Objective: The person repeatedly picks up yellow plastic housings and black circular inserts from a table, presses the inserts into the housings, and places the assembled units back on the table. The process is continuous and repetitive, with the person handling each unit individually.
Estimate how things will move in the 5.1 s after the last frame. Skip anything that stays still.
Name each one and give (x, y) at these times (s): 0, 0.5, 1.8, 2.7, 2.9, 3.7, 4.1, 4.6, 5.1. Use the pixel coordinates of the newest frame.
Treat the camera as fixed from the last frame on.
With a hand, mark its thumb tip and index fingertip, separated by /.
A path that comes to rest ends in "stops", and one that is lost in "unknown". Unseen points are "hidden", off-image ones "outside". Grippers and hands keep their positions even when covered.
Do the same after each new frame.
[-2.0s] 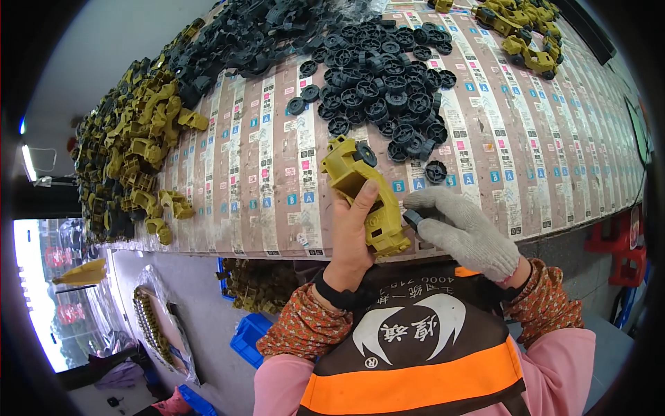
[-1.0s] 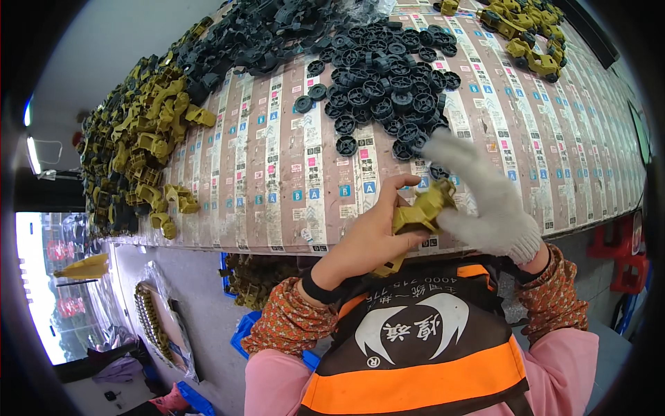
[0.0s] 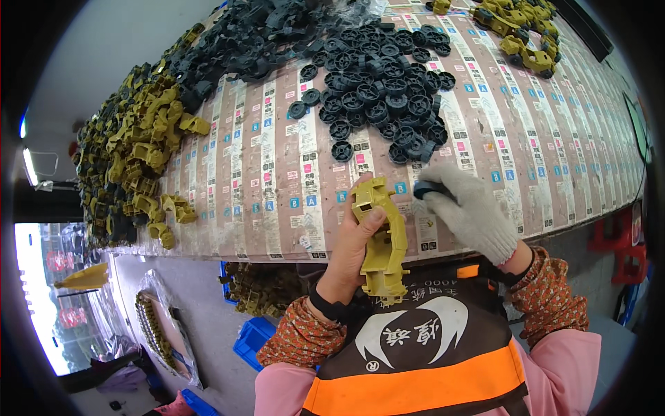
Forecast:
yellow plastic toy car housing: (382, 239) (398, 235) (368, 203) (502, 32) (519, 43) (529, 57) stops
yellow plastic toy car housing: (192, 125) (192, 125) (192, 125) (192, 125) (192, 125) (228, 146) (283, 179) (314, 200) (367, 211)
black round wheel insert: (427, 190) (416, 195) (361, 155) hidden hidden hidden hidden hidden hidden
black round wheel insert: hidden hidden (414, 217) (500, 54) hidden hidden hidden hidden hidden
black round wheel insert: hidden hidden hidden hidden hidden (445, 84) (445, 84) (439, 81) (391, 172)
left hand: (380, 209)/(371, 179) (416, 224)/(383, 180) (372, 184)/(327, 158) (291, 136)/(275, 119) (220, 144)/(201, 141) (223, 174)/(219, 153) (268, 193)/(286, 179) (312, 193)/(322, 173) (376, 209)/(355, 178)
right hand: (432, 196)/(427, 180) (424, 211)/(419, 190) (422, 227)/(412, 203) (501, 43)/(502, 48) (527, 26)/(527, 25) (448, 35)/(446, 29) (446, 54)/(445, 41) (452, 80)/(446, 71) (393, 182)/(384, 159)

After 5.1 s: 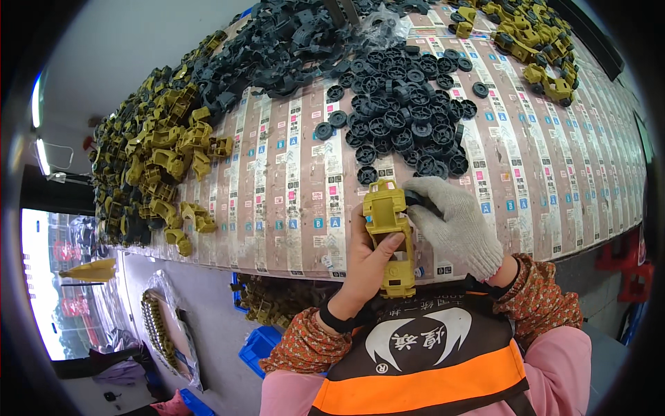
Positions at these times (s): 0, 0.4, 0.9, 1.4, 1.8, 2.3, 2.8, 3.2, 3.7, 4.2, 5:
yellow plastic toy car housing: (391, 236) (403, 234) (412, 231) (374, 219) (383, 218) (384, 226) (378, 244) (412, 235) (399, 243) (397, 254) (369, 258)
black round wheel insert: (415, 199) (402, 193) (387, 186) (372, 180) (378, 178) hidden hidden hidden hidden hidden hidden
black round wheel insert: (468, 108) (468, 108) (468, 108) (476, 125) (431, 235) hidden hidden hidden hidden hidden hidden
black round wheel insert: hidden hidden hidden hidden (423, 181) (423, 181) (425, 176) (446, 167) (425, 202) (408, 209) (375, 213)
left hand: (398, 234)/(379, 202) (414, 239)/(388, 205) (421, 228)/(401, 195) (372, 204)/(367, 190) (387, 205)/(368, 189) (398, 228)/(357, 201) (385, 240)/(365, 212) (356, 246)/(371, 190) (355, 205)/(369, 187) (370, 211)/(383, 197) (337, 210)/(354, 201)
right hand: (416, 209)/(409, 187) (429, 223)/(418, 197) (454, 162)/(441, 153) (476, 132)/(480, 122) (434, 245)/(429, 220) (433, 267)/(422, 245) (431, 182)/(421, 162) (441, 177)/(441, 159) (432, 206)/(420, 193) (419, 217)/(409, 194) (415, 193)/(414, 179)

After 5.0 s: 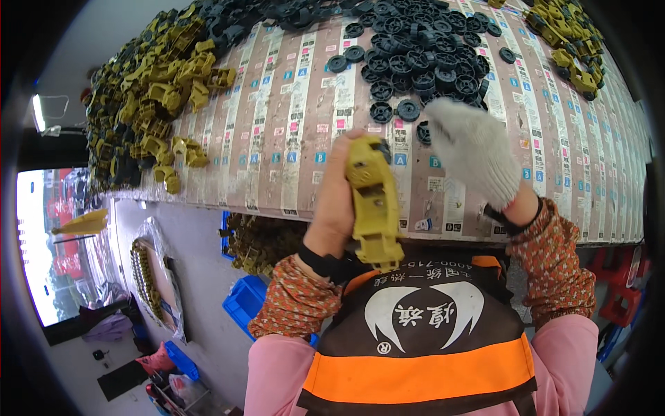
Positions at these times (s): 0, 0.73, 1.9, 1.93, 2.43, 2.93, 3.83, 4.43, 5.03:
yellow plastic toy car housing: (374, 201) (365, 230) (283, 247) (279, 252) (323, 207) (336, 201) (378, 165) (391, 117) (575, 70)
black round wheel insert: (386, 152) (360, 176) hidden hidden (302, 144) (320, 143) (379, 111) hidden hidden
black round wheel insert: (426, 132) (407, 208) hidden hidden (353, 220) (387, 213) (406, 181) hidden hidden
left hand: (343, 143)/(362, 137) (323, 180)/(337, 161) (238, 164)/(221, 150) (230, 169)/(214, 155) (269, 154)/(291, 151) (279, 175)/(263, 151) (339, 111)/(368, 114) (358, 92)/(337, 64) (189, 143)/(168, 150)
right hand: (432, 137)/(432, 122) (411, 215)/(403, 201) (379, 215)/(353, 188) (377, 216)/(350, 187) (382, 231)/(351, 209) (402, 234)/(389, 202) (424, 214)/(406, 159) (407, 189)/(420, 112) (580, 70)/(579, 62)

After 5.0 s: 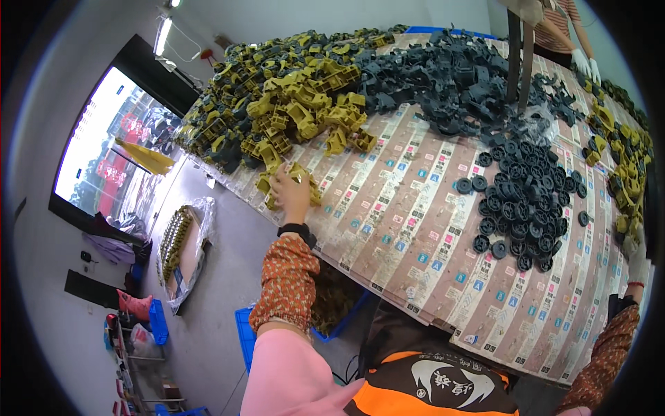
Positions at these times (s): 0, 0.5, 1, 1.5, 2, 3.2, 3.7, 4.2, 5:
yellow plastic toy car housing: (303, 184) (354, 190) (380, 208) (417, 222) (447, 279) (458, 318) (457, 318) (431, 287) (440, 287)
black round wheel insert: hidden hidden (533, 214) (526, 294) (511, 294) (488, 296) (468, 276) (447, 257) (452, 253)
black round wheel insert: (499, 250) (499, 250) (499, 250) (499, 250) (499, 250) (499, 250) (499, 250) (492, 256) (465, 311)
left hand: (306, 176)/(283, 170) (366, 191)/(345, 168) (378, 192)/(371, 196) (425, 201)/(398, 189) (453, 246)/(459, 240) (470, 307)/(464, 276) (470, 318)/(464, 274) (437, 266)/(438, 260) (446, 269)/(441, 255)
right hand: (633, 230)/(635, 221) (585, 231)/(586, 217) (533, 223)/(538, 211) (530, 300)/(535, 284) (522, 298)/(525, 286) (491, 306)/(491, 284) (479, 319)/(484, 300) (501, 265)/(498, 251) (469, 320)/(463, 302)

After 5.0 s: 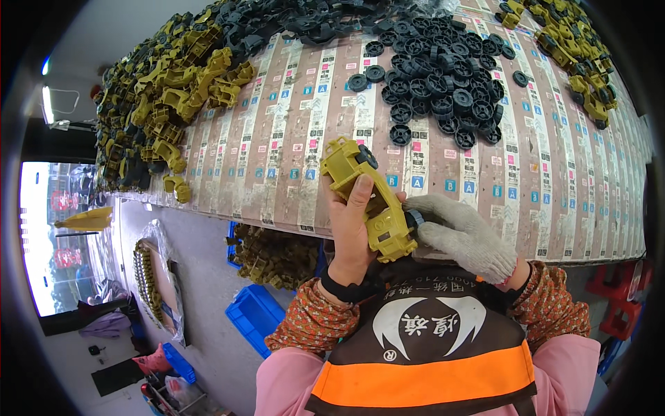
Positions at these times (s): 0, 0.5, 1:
left hand: (366, 178)/(357, 165) (369, 177)/(364, 167) (397, 196)/(350, 163)
right hand: (422, 227)/(407, 208) (424, 233)/(404, 220) (437, 244)/(415, 218)

